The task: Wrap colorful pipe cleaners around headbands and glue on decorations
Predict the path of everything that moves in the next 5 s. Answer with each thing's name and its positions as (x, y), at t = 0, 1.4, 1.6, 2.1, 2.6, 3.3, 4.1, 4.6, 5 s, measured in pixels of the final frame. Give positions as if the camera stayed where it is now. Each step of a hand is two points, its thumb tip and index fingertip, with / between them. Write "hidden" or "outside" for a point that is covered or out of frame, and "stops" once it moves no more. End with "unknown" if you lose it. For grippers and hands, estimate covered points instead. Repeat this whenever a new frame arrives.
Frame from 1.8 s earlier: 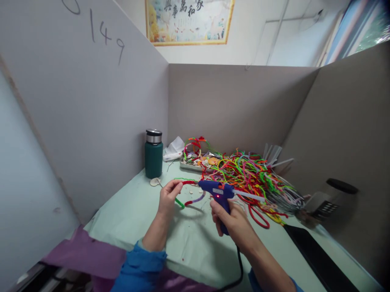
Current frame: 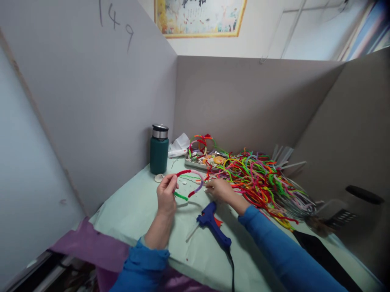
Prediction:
blue hot glue gun: (211, 222) (211, 222) (211, 222) (211, 222) (211, 222) (209, 219) (220, 201) stops
small white decoration: (206, 186) (198, 173) (197, 174) hidden hidden hidden hidden hidden hidden
left hand: (177, 176)/(177, 177) (181, 177)/(182, 179) (181, 177)/(182, 179) (183, 176)/(183, 178) (182, 177)/(183, 177) (179, 176)/(179, 175) (190, 181)/(191, 181) stops
right hand: (209, 189)/(208, 191) (200, 174)/(198, 175) (200, 175)/(197, 172) (197, 170)/(198, 174) (197, 174)/(195, 166) (210, 241)/(210, 218) (216, 200)/(206, 207) (214, 196)/(207, 207) (215, 197)/(208, 207)

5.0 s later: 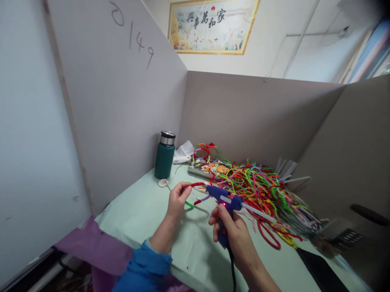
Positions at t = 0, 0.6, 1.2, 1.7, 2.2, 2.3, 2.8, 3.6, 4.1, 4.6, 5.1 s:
multicolored pipe-cleaner headband: (196, 194) (189, 184) (187, 184) (192, 187) (195, 188) (195, 188) (194, 189) (194, 190) (194, 190) (193, 189) (186, 183)
blue hot glue gun: (225, 205) (219, 227) stops
small white decoration: hidden hidden hidden (207, 195) (202, 179) (202, 179) (198, 180) (195, 179) hidden hidden hidden
left hand: (193, 187)/(192, 187) (180, 182)/(179, 181) (179, 181)/(178, 181) (183, 182)/(182, 182) (188, 184)/(188, 185) (189, 185)/(188, 185) (189, 185)/(189, 185) (188, 184)/(188, 185) (188, 184)/(187, 185) (185, 183)/(184, 183) (177, 181)/(176, 181)
right hand: (220, 204)/(212, 215) (222, 237)/(226, 233) (201, 196)/(199, 198) (211, 196)/(208, 193) (205, 181)/(203, 179) (204, 179)/(202, 177) (200, 180)/(198, 176) (196, 179)/(195, 179) (202, 179)/(197, 177) (201, 176)/(197, 174) unknown

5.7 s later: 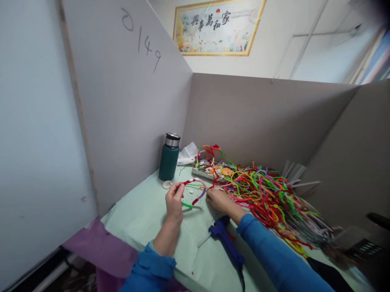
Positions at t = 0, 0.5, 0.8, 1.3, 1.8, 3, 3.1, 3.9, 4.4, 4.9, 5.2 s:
blue hot glue gun: (223, 234) (223, 233) (241, 230) (239, 213) (231, 206) (229, 204) (227, 204) (229, 206) (221, 229) (221, 233) (221, 233)
right hand: (210, 199)/(208, 199) (222, 246)/(224, 231) (238, 240)/(235, 227) (233, 212)/(220, 216) (226, 201)/(215, 215) (223, 197)/(214, 213) (221, 197)/(213, 213) (224, 200)/(216, 215) (222, 237)/(227, 232) (211, 200)/(210, 202) (213, 193)/(211, 196)

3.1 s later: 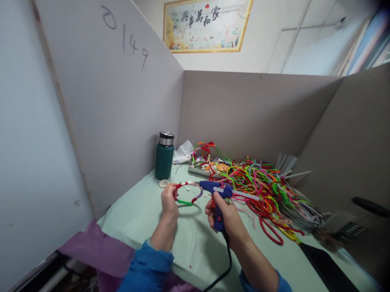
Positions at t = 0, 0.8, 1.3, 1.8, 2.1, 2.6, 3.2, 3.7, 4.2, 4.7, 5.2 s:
blue hot glue gun: (218, 197) (221, 199) (217, 223) (216, 227) stops
small white decoration: hidden hidden hidden hidden (206, 187) (197, 181) (195, 183) hidden hidden hidden hidden
left hand: (175, 187)/(177, 188) (175, 187)/(177, 188) (174, 186)/(175, 187) (174, 186)/(176, 187) (174, 187)/(177, 187) (175, 187)/(178, 188) (176, 186)/(178, 187) (183, 182)/(183, 184) (181, 181)/(181, 183) (181, 180)/(185, 178) (183, 181)/(183, 182)
right hand: (215, 192)/(208, 208) (218, 194)/(211, 210) (219, 231)/(223, 226) (207, 196)/(206, 198) (209, 189)/(207, 192) (197, 181)/(196, 180) (197, 183)/(198, 184) (200, 177)/(202, 179) (202, 176)/(203, 171) (202, 176)/(204, 180) (212, 185)/(212, 179)

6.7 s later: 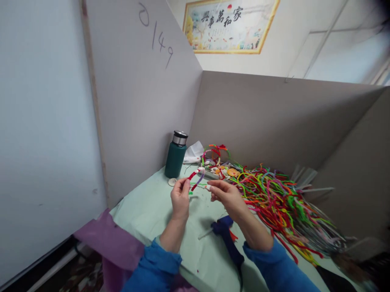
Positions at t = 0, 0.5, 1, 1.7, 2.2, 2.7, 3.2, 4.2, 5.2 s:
multicolored pipe-cleaner headband: (196, 180) (201, 183) (199, 185) (200, 186) (202, 187) (206, 190) (205, 194) (204, 197) (212, 192)
small white decoration: (208, 187) (205, 178) (200, 179) hidden hidden hidden hidden hidden hidden
left hand: (189, 180)/(189, 180) (197, 183)/(196, 182) (198, 183)/(197, 183) (198, 183)/(197, 183) (197, 183)/(197, 183) (196, 182)/(195, 178) (198, 184)/(198, 179) (197, 183)/(197, 179) (201, 183)/(201, 182)
right hand: (209, 186)/(207, 184) (207, 180)/(206, 175) (202, 180)/(201, 176) (201, 179)/(201, 179) (210, 181)/(206, 174) (217, 181)/(212, 182) (214, 186)/(211, 191) (214, 187)/(212, 182) (227, 187)/(222, 188)

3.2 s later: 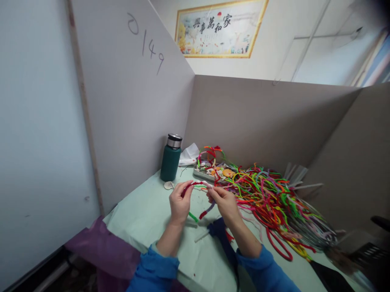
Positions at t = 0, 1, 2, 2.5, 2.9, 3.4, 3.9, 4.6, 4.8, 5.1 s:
multicolored pipe-cleaner headband: (200, 196) (199, 199) (207, 193) (208, 188) (227, 191) (235, 190) (232, 190) (229, 193) (227, 196) (225, 198)
left hand: (192, 186)/(193, 182) (192, 185)/(192, 181) (196, 185)/(196, 184) (196, 184)/(196, 186) (215, 185)/(214, 185) (234, 206)/(228, 207) (231, 208)/(224, 203) (219, 197)/(214, 183) (219, 193)/(219, 183) (217, 192)/(220, 188)
right hand: (209, 187)/(206, 193) (208, 189)/(207, 184) (222, 188)/(216, 189) (236, 226)/(235, 234) (234, 202)/(231, 208) (240, 203)/(234, 206) (232, 205)/(227, 206) (247, 204)/(239, 201) (243, 206)/(236, 201) (239, 206)/(231, 201)

